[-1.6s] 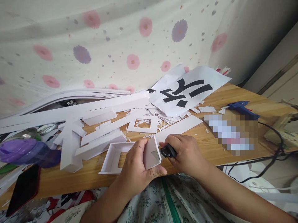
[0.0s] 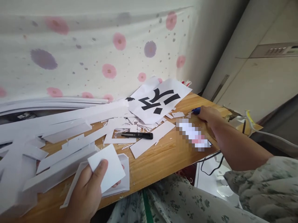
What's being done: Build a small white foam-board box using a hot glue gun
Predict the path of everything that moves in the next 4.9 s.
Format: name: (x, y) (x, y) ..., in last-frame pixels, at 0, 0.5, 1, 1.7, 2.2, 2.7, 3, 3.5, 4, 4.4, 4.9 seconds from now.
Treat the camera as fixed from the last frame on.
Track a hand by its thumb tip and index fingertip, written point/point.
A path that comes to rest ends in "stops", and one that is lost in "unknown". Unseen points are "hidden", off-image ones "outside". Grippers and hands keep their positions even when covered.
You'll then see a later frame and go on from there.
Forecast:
small white foam-board panel: (107, 168) (113, 159) (108, 158) (112, 154) (110, 162) (115, 166) (116, 170) (119, 177) (117, 177) (114, 175) (116, 177)
black utility knife: (136, 135) (136, 135) (136, 135) (136, 135) (136, 132) (138, 162) (139, 166) (141, 157) (139, 160) (137, 166) (137, 154)
blue hot glue gun: (199, 112) (191, 110) (161, 126) (161, 144) (164, 146) (167, 147) stops
left hand: (109, 159)/(112, 166) (116, 158)/(118, 158) (108, 160)/(119, 156) (105, 165)/(117, 146) (114, 169)/(109, 148) (121, 180)/(115, 152) (124, 186)/(116, 154) (124, 197)/(118, 157) (122, 196)/(118, 157) (120, 195)/(114, 158) (119, 196)/(115, 157)
right hand: (193, 109)/(196, 111) (179, 120)/(179, 118) (164, 133)/(163, 126) (156, 140)/(153, 134) (140, 139)/(135, 137) (144, 157)/(142, 159) (141, 156)/(145, 160) (146, 153)/(145, 155) (142, 153)/(142, 156) (138, 154)/(142, 159) (140, 150)/(139, 152)

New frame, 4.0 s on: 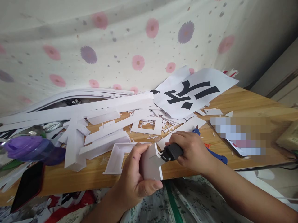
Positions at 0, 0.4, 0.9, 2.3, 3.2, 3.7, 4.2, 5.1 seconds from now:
small white foam-board panel: (151, 163) (148, 160) (150, 163) (140, 152) (152, 153) (152, 155) (152, 157) (152, 159)
black utility knife: (171, 152) (169, 158) (168, 146) (152, 116) stops
blue hot glue gun: (206, 146) (206, 146) (206, 146) (198, 143) (207, 170) (206, 171) (206, 170) (206, 161)
left hand: (158, 182)/(150, 145) (155, 180)/(148, 145) (155, 181)/(148, 145) (132, 143)/(146, 145) (159, 168)/(150, 148) (159, 172)/(151, 150) (156, 174)/(150, 151) (153, 177)/(150, 153)
right hand: (173, 147)/(172, 149) (168, 146)/(172, 152) (168, 143)/(168, 145) (204, 151)/(202, 142) (197, 184)/(201, 189) (188, 182)/(205, 185) (187, 181)/(200, 184) (188, 169)/(197, 170)

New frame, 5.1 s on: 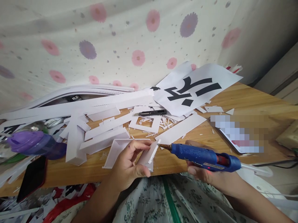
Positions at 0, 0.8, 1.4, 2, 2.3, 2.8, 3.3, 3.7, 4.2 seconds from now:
small white foam-board panel: (149, 154) (141, 146) (141, 148) (139, 148) (138, 147) (140, 145) (140, 146) (140, 144) (141, 140)
blue hot glue gun: (202, 157) (196, 148) (190, 151) (189, 156) (188, 159) (190, 163) (182, 164) (181, 164) (188, 165)
left hand: (150, 171)/(148, 149) (136, 144)/(145, 140) (137, 140)/(140, 135) (136, 139)/(138, 137) (136, 139)/(139, 136) (137, 137)/(137, 135) (140, 138)/(138, 138) (138, 136)/(138, 140) (139, 132)/(140, 133)
right hand: (184, 165)/(193, 166) (183, 161)/(179, 157) (172, 157)/(181, 159) (171, 163)/(184, 167) (171, 166)/(182, 171) (173, 169)/(186, 174) (176, 175)/(186, 173) (173, 175)/(186, 174) (178, 173)/(192, 176)

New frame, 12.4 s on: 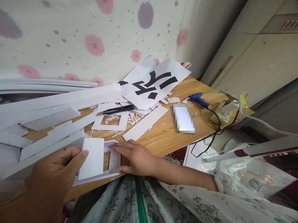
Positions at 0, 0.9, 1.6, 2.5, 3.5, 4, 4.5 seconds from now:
small white foam-board panel: (92, 158) (99, 157) (104, 154) (111, 155) (114, 156) stops
left hand: (82, 151)/(71, 167) (94, 150)/(84, 164) (101, 148)/(91, 160) (111, 150)/(103, 161) (113, 148)/(102, 159) (113, 148)/(102, 161) (107, 158)/(112, 156)
right hand: (116, 172)/(113, 149) (120, 168)/(115, 148) (120, 167)/(116, 147) (130, 147)/(130, 150) (129, 150)/(129, 152) stops

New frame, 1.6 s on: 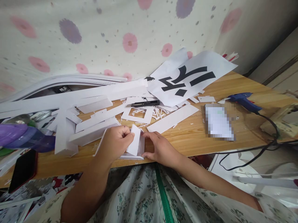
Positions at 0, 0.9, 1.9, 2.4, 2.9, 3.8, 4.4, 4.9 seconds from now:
small white foam-board panel: (134, 140) (139, 142) (140, 144) stops
left hand: (132, 134)/(124, 142) (139, 139)/(132, 146) (140, 137)/(130, 145) (140, 138)/(130, 146) (135, 144)/(139, 144) (134, 146)/(141, 144) (136, 147)/(141, 144) (137, 145)/(142, 143)
right hand: (143, 156)/(141, 137) (155, 140)/(154, 142) (154, 142)/(154, 144) (153, 143)/(154, 146) (153, 144)/(154, 146) (141, 168)/(144, 128) (139, 170)/(142, 128) (139, 165)/(143, 128)

